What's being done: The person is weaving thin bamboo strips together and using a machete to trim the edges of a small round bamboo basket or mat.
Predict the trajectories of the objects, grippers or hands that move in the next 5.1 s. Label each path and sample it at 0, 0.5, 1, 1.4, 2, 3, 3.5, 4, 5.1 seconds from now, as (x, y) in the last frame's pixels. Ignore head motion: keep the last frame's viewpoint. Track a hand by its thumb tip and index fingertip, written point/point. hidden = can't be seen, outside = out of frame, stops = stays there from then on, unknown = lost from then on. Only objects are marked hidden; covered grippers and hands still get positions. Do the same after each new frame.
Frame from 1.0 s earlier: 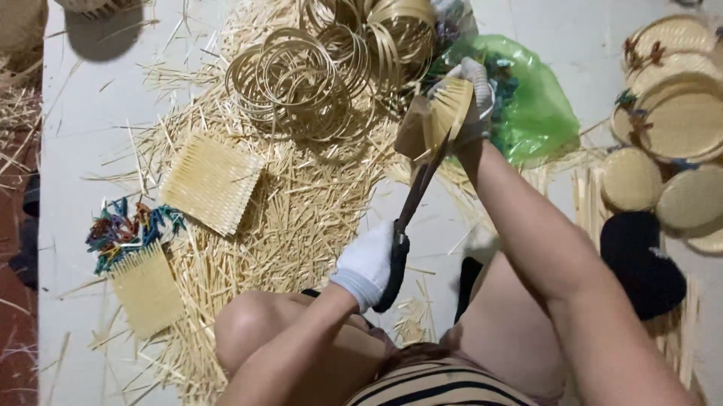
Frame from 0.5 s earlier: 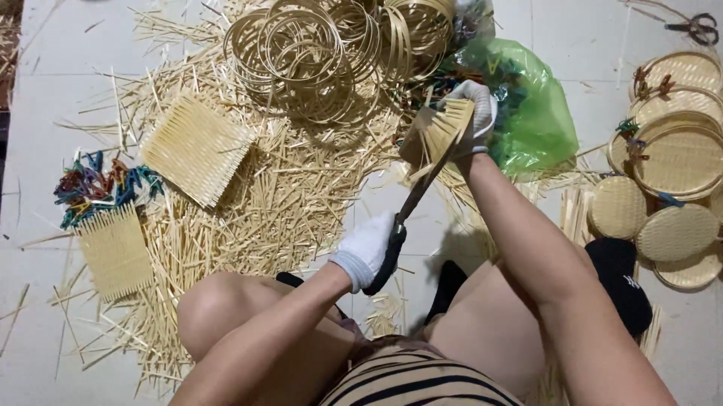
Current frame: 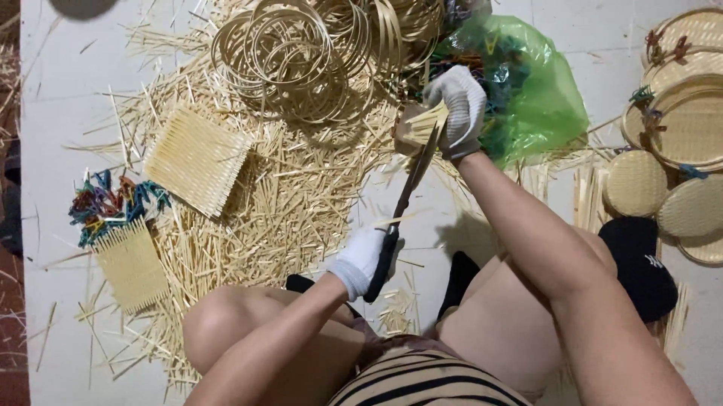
small round woven bamboo basket: (428, 133) (430, 138) (424, 141) (444, 124) (439, 130) (477, 110) (450, 115) (440, 117) (442, 127)
left hand: (395, 242)/(391, 238) (398, 240)/(393, 227) (399, 238)/(399, 232) (396, 246)/(389, 231) (401, 229)/(396, 218) (392, 235)/(385, 215) (398, 228)/(387, 223) (392, 236)/(390, 218) (394, 239)/(388, 230)
right hand: (450, 81)/(438, 96) (451, 84)/(441, 101) (441, 88)/(433, 103) (468, 70)/(450, 80) (459, 73)/(443, 84) (499, 52)/(491, 58) (467, 79)/(443, 87) (459, 66)/(445, 80) (468, 65)/(450, 92)

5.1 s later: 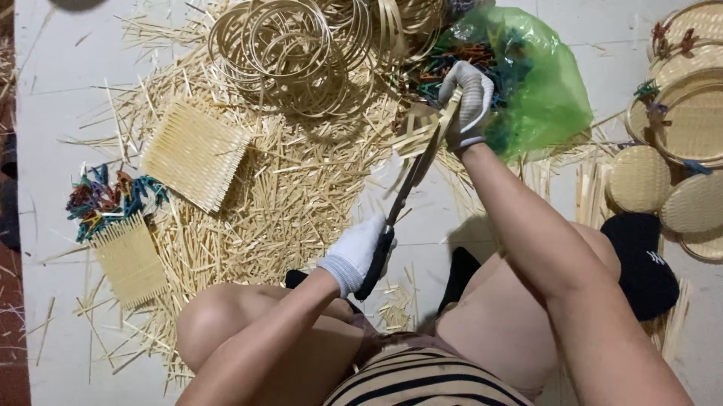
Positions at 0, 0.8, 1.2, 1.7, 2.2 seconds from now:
right hand: (464, 67)/(447, 94) (452, 73)/(442, 99) (460, 71)/(440, 83) (474, 64)/(458, 62) (443, 91)/(432, 82)

